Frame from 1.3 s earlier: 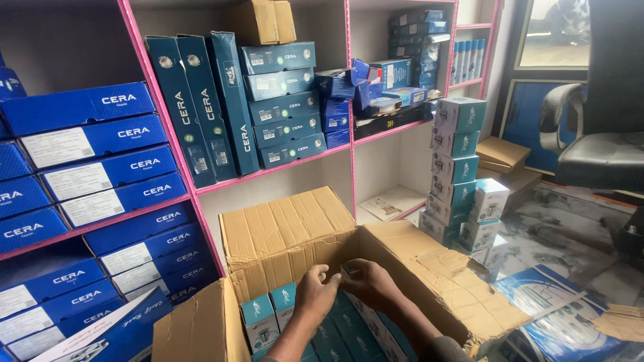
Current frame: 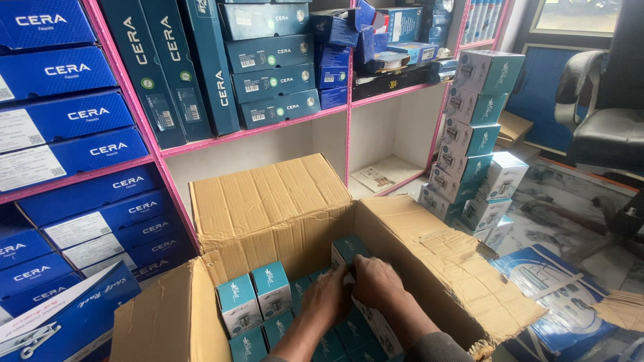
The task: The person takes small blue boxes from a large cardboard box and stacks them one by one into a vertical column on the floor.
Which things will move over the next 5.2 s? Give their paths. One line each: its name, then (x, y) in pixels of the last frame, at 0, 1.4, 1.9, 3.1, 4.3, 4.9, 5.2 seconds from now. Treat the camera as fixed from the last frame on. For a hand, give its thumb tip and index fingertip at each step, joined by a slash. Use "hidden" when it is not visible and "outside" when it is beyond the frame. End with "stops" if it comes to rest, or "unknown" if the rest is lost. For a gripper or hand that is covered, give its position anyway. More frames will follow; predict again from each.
large open cardboard box: (317, 282) (317, 282) (317, 282) (317, 282) (310, 293) (315, 283) (311, 279)
small teal and white box: (352, 274) (337, 280) (336, 283) (338, 306) stops
left hand: (351, 287)/(355, 270) (346, 277)/(333, 266) (341, 273)/(334, 263) (345, 258)/(333, 234) (393, 244)/(409, 229) (392, 225)/(398, 226) (385, 218)/(390, 221)
right hand: (354, 284)/(358, 274) (350, 294)/(356, 273) (348, 284)/(348, 269) (360, 281)/(363, 259) (402, 266)/(408, 256) (402, 247)/(411, 248) (402, 232)/(409, 231)

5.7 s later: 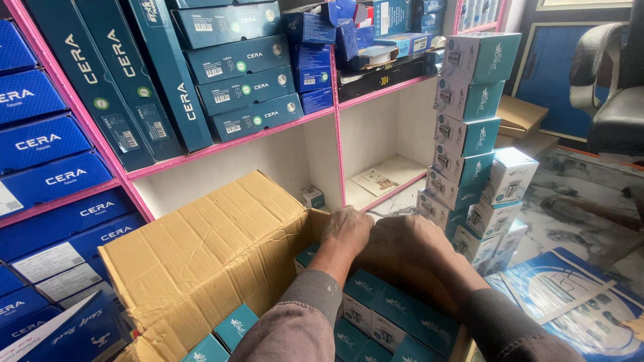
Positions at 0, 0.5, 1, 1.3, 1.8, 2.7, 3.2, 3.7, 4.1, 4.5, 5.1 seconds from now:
large open cardboard box: (297, 297) (296, 300) (299, 306) (308, 317) (323, 326) (306, 308) stops
small teal and white box: outside outside outside outside outside outside outside outside outside (230, 357) outside
left hand: (363, 223)/(365, 232) (353, 227)/(351, 232) (321, 240)/(323, 240) (300, 250)/(302, 254) (292, 261)/(286, 260) (312, 309)/(299, 275) (322, 285)/(310, 256) (307, 280)/(315, 269) (297, 333)/(292, 286) (279, 339)/(290, 291) (284, 341)/(285, 293)
right hand: (385, 238)/(392, 233) (365, 238)/(369, 234) (328, 239)/(338, 238) (320, 253)/(319, 247) (328, 278)/(298, 253) (355, 315)/(358, 278) (329, 310)/(345, 280) (302, 303)/(324, 274) (303, 338)/(314, 285) (300, 346)/(302, 286) (288, 337)/(292, 288)

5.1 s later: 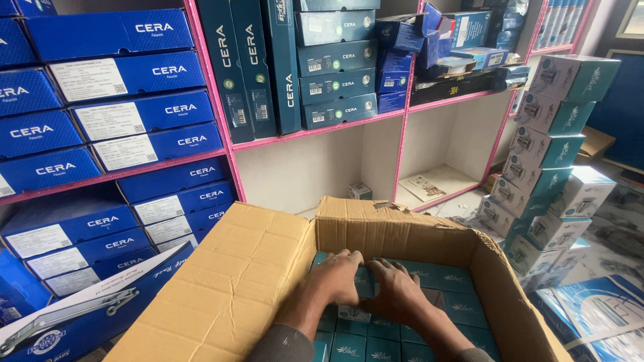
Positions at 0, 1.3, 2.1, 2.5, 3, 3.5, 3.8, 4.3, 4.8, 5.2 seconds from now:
small teal and white box: (358, 293) (629, 256) (600, 304) (589, 308) (567, 315) (567, 320) (571, 322) (560, 320) (561, 320) (556, 328)
left hand: (362, 306)/(360, 267) (573, 273)/(564, 231) (562, 309)/(555, 274) (570, 318)/(561, 287) (554, 333)/(545, 312) (563, 328)/(564, 306) (561, 318)/(562, 298) (555, 336)/(545, 328) (569, 340)/(562, 334) (585, 333)/(583, 318)
right hand: (360, 306)/(363, 266) (581, 278)/(584, 225) (572, 325)/(578, 290) (567, 330)/(577, 300) (540, 332)/(562, 313) (546, 334)/(575, 321) (562, 335)/(583, 309) (563, 339)/(561, 328) (564, 339)/(562, 328) (573, 327)/(581, 314)

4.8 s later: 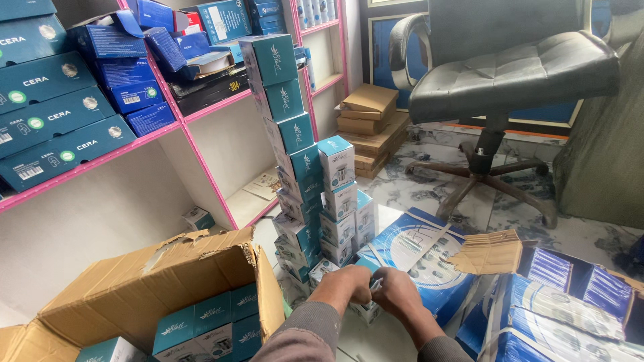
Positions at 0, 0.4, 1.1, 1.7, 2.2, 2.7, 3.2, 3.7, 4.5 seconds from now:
small teal and white box: (176, 337) (176, 337) (176, 337) (176, 337) (176, 337) (173, 345) (177, 344) (165, 348) (207, 239)
left hand: (363, 299)/(363, 292) (369, 287)/(373, 270) (320, 249)/(329, 223) (204, 292)/(213, 248) (160, 353)/(161, 308) (167, 361)/(163, 318) outside/(155, 312) outside/(155, 330) (209, 274)/(200, 213)
right hand: (370, 293)/(370, 281) (368, 282)/(375, 265) (326, 241)/(340, 221) (199, 279)/(212, 242) (167, 354)/(167, 313) (189, 360)/(175, 317) (207, 352)/(191, 303) (179, 360)/(172, 322) (244, 261)/(222, 201)

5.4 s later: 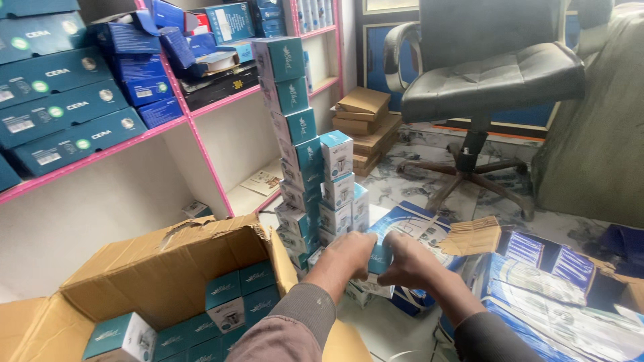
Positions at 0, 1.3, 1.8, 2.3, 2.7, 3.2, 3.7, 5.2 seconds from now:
small teal and white box: (378, 256) (382, 294) (388, 293) (381, 306) stops
small teal and white box: (224, 301) (224, 301) (224, 301) (224, 301) (224, 301) (224, 301) (224, 301) (212, 296)
left hand: (366, 276)/(373, 242) (376, 310)/(376, 301) (376, 302)/(379, 291) (380, 249)/(377, 244) (323, 213)/(328, 196) (224, 241)/(233, 221) (208, 293)/(201, 268) (213, 323)/(194, 286)
right hand: (375, 282)/(382, 250) (384, 312)/(390, 290) (382, 302)/(396, 284) (371, 250)/(383, 233) (320, 218)/(334, 193) (224, 255)/(230, 212) (209, 298)/(208, 265) (216, 319)/(213, 283)

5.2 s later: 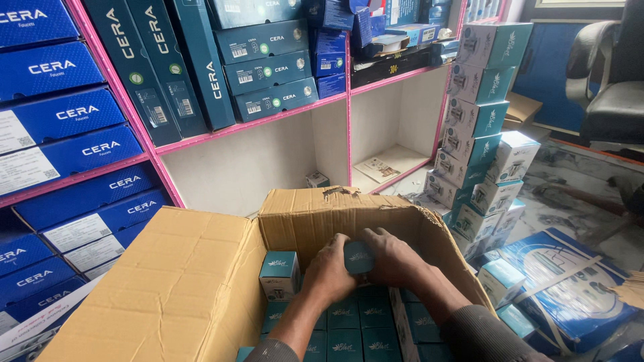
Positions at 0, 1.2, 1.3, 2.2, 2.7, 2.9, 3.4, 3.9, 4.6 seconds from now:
small teal and white box: (359, 257) (540, 201) (552, 213) (548, 286) (532, 299) (526, 300) (550, 311) stops
left hand: (367, 281)/(352, 244) (523, 221)/(532, 172) (536, 233)/(545, 187) (524, 287)/(544, 269) (506, 301)/(535, 282) (504, 301)/(528, 283) (527, 278)/(550, 263) (501, 235)/(521, 205) (401, 244)/(409, 204)
right hand: (362, 279)/(364, 247) (538, 227)/(542, 174) (550, 240)/(554, 189) (533, 304)/(557, 282) (511, 313)/(543, 297) (504, 317)/(538, 297) (538, 285)/(567, 264) (530, 251)/(550, 211) (406, 252)/(415, 204)

